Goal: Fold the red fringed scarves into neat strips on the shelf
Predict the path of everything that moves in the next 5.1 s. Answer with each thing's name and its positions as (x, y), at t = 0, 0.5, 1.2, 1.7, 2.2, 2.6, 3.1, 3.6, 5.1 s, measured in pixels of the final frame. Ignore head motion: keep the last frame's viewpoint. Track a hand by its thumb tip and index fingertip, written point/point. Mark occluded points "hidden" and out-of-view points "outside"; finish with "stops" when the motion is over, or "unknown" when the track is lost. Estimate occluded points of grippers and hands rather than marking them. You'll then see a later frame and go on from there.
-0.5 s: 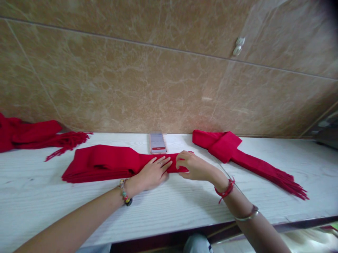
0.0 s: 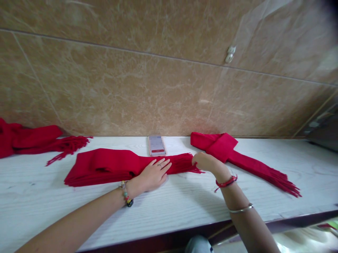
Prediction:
left hand: (168, 175)/(172, 165) (167, 176)/(171, 165) (167, 175)/(171, 165) (167, 175)/(171, 165) (167, 176)/(171, 165) (167, 175)/(171, 165) (166, 176)/(166, 163) (166, 176)/(167, 162) (167, 176)/(162, 159)
right hand: (198, 163)/(194, 167) (182, 160)/(177, 162) (184, 157)/(180, 158) (184, 168)/(179, 170) (185, 171)/(181, 175) (209, 170)/(207, 175) (175, 163)/(171, 157) (178, 155)/(175, 151) (169, 168)/(168, 152)

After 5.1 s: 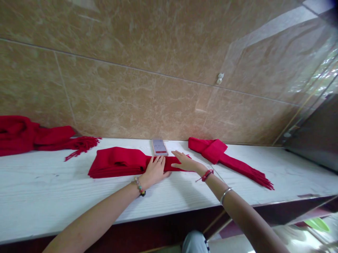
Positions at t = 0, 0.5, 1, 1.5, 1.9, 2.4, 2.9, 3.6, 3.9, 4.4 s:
red fringed scarf: (140, 162) (153, 164) (150, 166) (151, 172) (149, 173) (131, 176) (119, 178) (116, 179) stops
left hand: (170, 172)/(166, 158) (150, 165)/(156, 155) (106, 173)/(98, 151) (100, 185)/(101, 160) (89, 181)/(91, 162) outside outside (61, 194)/(78, 189) (54, 189)/(74, 185) (51, 196)/(76, 188)
right hand: (172, 166)/(171, 153) (171, 167)/(170, 157) (172, 168)/(172, 159) (181, 174)/(179, 163) (182, 174)/(179, 163) (182, 174)/(179, 163) (183, 172)/(180, 162) (143, 183)/(137, 181) (149, 180)/(139, 178) (150, 182)/(141, 180)

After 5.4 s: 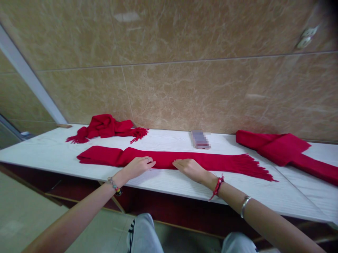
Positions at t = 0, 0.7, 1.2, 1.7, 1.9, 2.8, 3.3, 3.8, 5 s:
red fringed scarf: (166, 160) (166, 159) (168, 160) (166, 158) (162, 157) (164, 158) (168, 161) (165, 161) (179, 165)
left hand: (148, 164)/(154, 163) (148, 167)/(159, 166) (170, 167)/(175, 158) (174, 161)/(179, 158) (185, 162)/(187, 154) (182, 167)/(181, 154) unknown
right hand: (178, 167)/(172, 166) (180, 169)/(173, 167) (187, 176)/(182, 161) (212, 169)/(209, 158) (199, 164)/(195, 154) (198, 165)/(194, 155) (186, 162)/(184, 153) (176, 165)/(171, 158) (163, 169)/(159, 159)

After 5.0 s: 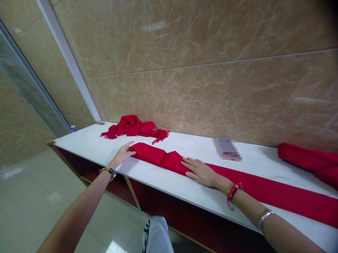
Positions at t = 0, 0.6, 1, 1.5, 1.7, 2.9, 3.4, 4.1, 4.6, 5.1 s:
red fringed scarf: (203, 173) (193, 172) (187, 170) (186, 170) (186, 173) (188, 173) (189, 172) (189, 171) (191, 173) (195, 172)
left hand: (138, 152)/(135, 141) (121, 147)/(121, 143) (110, 150)/(113, 143) (112, 150)/(111, 141) (103, 155)/(107, 146) (121, 157)/(124, 157) (117, 159)/(125, 157) (117, 161)/(128, 153) (144, 165)/(149, 157) (161, 172)/(166, 164)
right hand: (186, 174)/(181, 163) (193, 182)/(185, 168) (193, 182)/(185, 169) (195, 183)/(187, 170) (203, 188)/(193, 174) (164, 170)/(156, 167) (167, 173)/(157, 168) (156, 180)/(152, 166) (170, 185)/(167, 171) (193, 182)/(181, 177)

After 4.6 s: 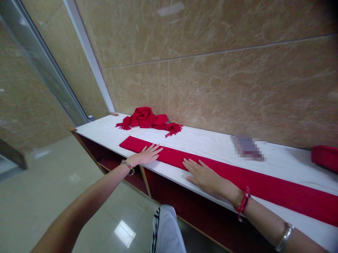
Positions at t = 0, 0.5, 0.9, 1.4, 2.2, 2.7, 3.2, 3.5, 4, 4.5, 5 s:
red fringed scarf: (207, 167) (212, 167) (217, 168) (216, 167) (219, 168) (218, 165) (217, 165) (216, 164) (215, 164) (213, 166) (212, 167)
left hand: (158, 156)/(162, 149) (175, 164)/(181, 157) (188, 167)/(195, 165) (181, 165)/(194, 165) (214, 175)/(216, 168) (248, 183)/(257, 185) (259, 188)/(265, 188) (260, 184)/(267, 177) (263, 186)/(269, 178) (228, 176)/(226, 163) (177, 156)/(175, 148)
right hand: (186, 178)/(181, 164) (209, 176)/(197, 171) (220, 175)/(209, 169) (226, 179)/(209, 171) (282, 208)/(272, 185) outside/(302, 199) outside/(329, 199) (295, 197)/(284, 179) outside (288, 192)/(273, 178) (229, 176)/(222, 163)

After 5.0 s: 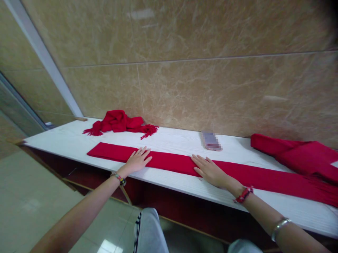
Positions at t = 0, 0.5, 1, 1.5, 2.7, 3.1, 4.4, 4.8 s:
red fringed scarf: (182, 164) (178, 164) (173, 163) (173, 163) (183, 163) (185, 163) (178, 152) (171, 146)
left hand: (150, 158)/(150, 150) (103, 147)/(98, 145) (123, 162)/(127, 154) (127, 163)/(128, 165) (151, 154)/(151, 152) (151, 153)/(151, 151) (166, 139)/(168, 141) (141, 127)/(145, 128)
right hand: (195, 169)/(190, 158) (194, 169)/(189, 160) (146, 166)/(144, 165) (147, 171)/(147, 173) (267, 176)/(259, 171) (281, 173)/(276, 168) (216, 158)/(212, 153) (211, 148)/(208, 145)

